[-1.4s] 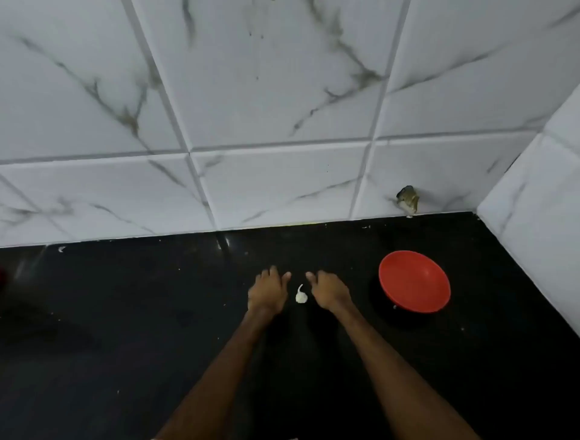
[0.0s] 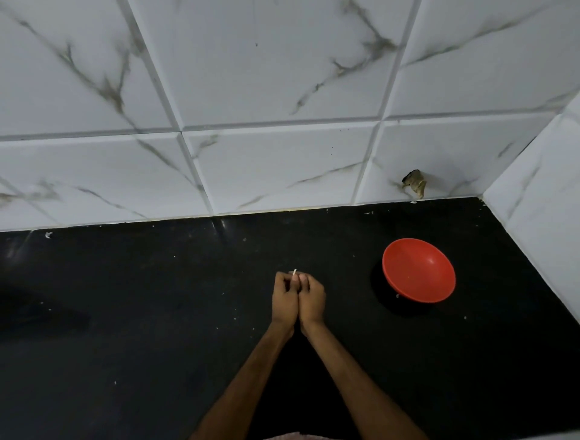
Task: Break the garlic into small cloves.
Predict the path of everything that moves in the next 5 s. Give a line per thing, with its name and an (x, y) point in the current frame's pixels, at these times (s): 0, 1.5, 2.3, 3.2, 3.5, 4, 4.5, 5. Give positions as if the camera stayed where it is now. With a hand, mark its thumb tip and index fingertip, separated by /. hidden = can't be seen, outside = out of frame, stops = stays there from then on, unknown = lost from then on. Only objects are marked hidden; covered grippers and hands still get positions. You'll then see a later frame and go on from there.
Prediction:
small white garlic bulb: (295, 277) (285, 295) (290, 282) (286, 283) (287, 277) (291, 272) (287, 276) (281, 277)
left hand: (294, 278)/(298, 282) (277, 280)/(294, 287) (284, 272)/(296, 280) (282, 279)/(299, 287) (282, 273)/(301, 283) (280, 265)/(301, 279) (281, 270)/(301, 289) (275, 269)/(295, 288)
right hand: (299, 279)/(289, 277) (293, 280)/(285, 275) (288, 271)/(288, 272) (295, 272)/(285, 267) (295, 268)/(282, 272) (283, 268)/(279, 267) (293, 267)/(280, 277) (286, 269)/(274, 274)

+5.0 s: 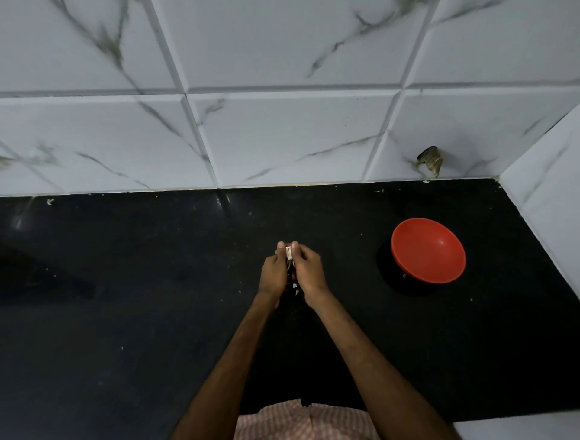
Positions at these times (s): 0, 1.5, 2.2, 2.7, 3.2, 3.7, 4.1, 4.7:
small white garlic bulb: (288, 252) (288, 254) (290, 260) (288, 258) (288, 255) (294, 257) (289, 260) (290, 268)
left hand: (282, 244)/(302, 264) (283, 248)/(302, 261) (288, 256)/(299, 268) (285, 256)/(301, 259) (285, 255)/(298, 267) (293, 262)/(297, 275) (286, 263)/(292, 278) (285, 266)/(287, 283)
right hand: (293, 244)/(280, 249) (289, 253)/(283, 252) (292, 255)/(288, 250) (290, 257)/(287, 253) (292, 256)/(286, 252) (296, 256)/(294, 255) (286, 261)/(287, 264) (290, 263)/(289, 271)

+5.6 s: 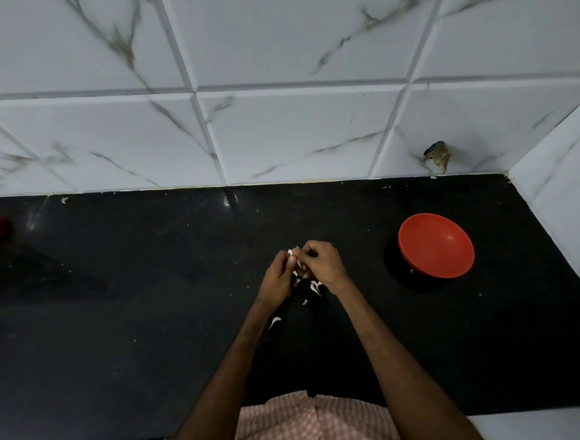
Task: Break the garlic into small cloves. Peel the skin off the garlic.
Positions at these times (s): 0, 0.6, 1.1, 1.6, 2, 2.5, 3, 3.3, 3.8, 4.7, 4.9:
small white garlic bulb: (292, 255) (288, 246) (286, 234) (290, 225) (294, 233) (294, 238) (304, 260) hidden hidden hidden hidden
thin curved garlic stalk: hidden hidden hidden hidden (281, 227) (275, 248) (257, 276) (261, 294) (252, 287) stops
white garlic cloves: hidden hidden hidden hidden hidden hidden (294, 272) (298, 271) (308, 271) (310, 283) (311, 281)
left hand: (293, 257)/(299, 265) (286, 246)/(304, 253) (290, 240)/(289, 233) (292, 231)/(297, 228) (277, 229)/(288, 225) (265, 233)/(286, 240) (251, 284)/(256, 266) (248, 297)/(262, 287) (242, 294)/(242, 289) (306, 273)/(303, 263) (311, 278)/(310, 267)
right hand: (295, 250)/(300, 261) (292, 242)/(289, 248) (292, 236)/(289, 235) (298, 227)/(292, 230) (300, 229)/(294, 233) (299, 233)/(294, 240) (307, 255)/(307, 258) (301, 277)/(304, 272) (307, 302)/(293, 299) (323, 275)/(322, 269) (324, 272)/(321, 260)

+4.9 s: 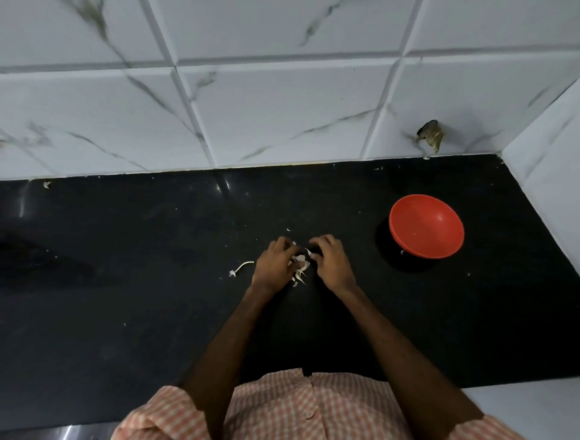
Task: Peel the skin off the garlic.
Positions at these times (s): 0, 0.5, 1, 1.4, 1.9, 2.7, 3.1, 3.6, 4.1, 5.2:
white garlic cloves: (301, 263) (303, 242) (296, 241) (294, 245) (292, 242) (284, 240) (289, 240) (293, 255) (294, 262) (293, 249)
left hand: (302, 261)/(301, 249) (299, 248)/(303, 248) (294, 241)/(294, 248) (292, 243)/(291, 249) (289, 241)/(291, 248) (286, 242)/(293, 246) (288, 240)/(299, 246) (284, 260)/(286, 253) (291, 271)/(289, 264) (291, 247)/(298, 249)
right hand: (314, 255)/(311, 243) (305, 245)/(304, 241) (298, 243)/(296, 243) (295, 249)/(288, 248) (298, 241)/(297, 241) (285, 237)/(289, 241) (295, 235)/(293, 239) (303, 255)/(298, 254) (297, 260)/(297, 254) (299, 245)/(293, 252)

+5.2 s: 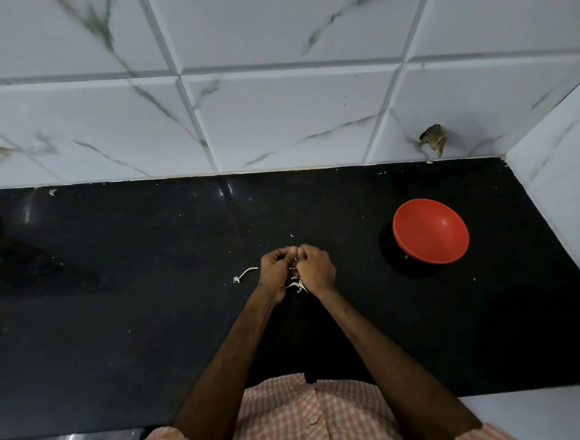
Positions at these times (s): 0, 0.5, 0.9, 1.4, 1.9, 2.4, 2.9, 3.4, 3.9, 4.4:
white garlic cloves: (296, 255) (291, 250) (292, 244) (291, 239) (294, 255) (302, 260) (317, 257) stops
left hand: (295, 253)/(302, 255) (290, 250)/(300, 250) (291, 243)/(302, 252) (289, 238)/(307, 253) (280, 253)/(286, 265) (286, 265)/(280, 272) (292, 258)/(290, 263) (316, 260)/(320, 260) (300, 258)/(301, 255) (268, 255)/(267, 250)
right hand: (303, 251)/(297, 259) (292, 244)/(287, 255) (296, 237)/(290, 255) (295, 234)/(291, 251) (298, 240)/(297, 255) (306, 253)/(309, 252) (319, 257)/(322, 258) (316, 253)/(326, 257) (324, 259)/(324, 260) (316, 273)/(319, 263)

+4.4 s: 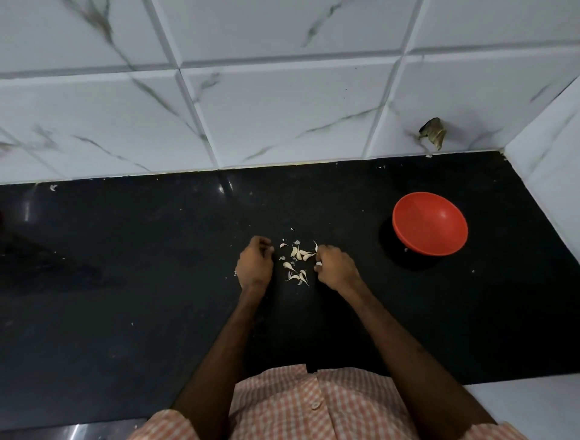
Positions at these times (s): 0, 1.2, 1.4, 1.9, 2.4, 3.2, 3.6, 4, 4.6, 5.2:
white garlic cloves: (316, 253) (307, 238) (300, 247) (300, 248) (301, 242) (302, 249) (296, 253) (281, 257) (275, 251) (284, 251)
left hand: (269, 248)/(268, 243) (302, 234)/(311, 248) (298, 245)/(308, 249) (299, 250)/(299, 255) (301, 245)/(301, 250) (297, 246)/(303, 249) (289, 252)/(290, 250) (284, 259)/(282, 256) (272, 255)/(271, 250) (285, 256)/(286, 251)
right hand: (316, 266)/(320, 256) (312, 233)/(305, 231) (317, 251)/(315, 246) (308, 239)/(305, 243) (305, 235)/(299, 237) (308, 243)/(303, 245) (312, 262)/(307, 255) (305, 254)/(304, 244) (293, 268)/(289, 259) (294, 249)/(291, 250)

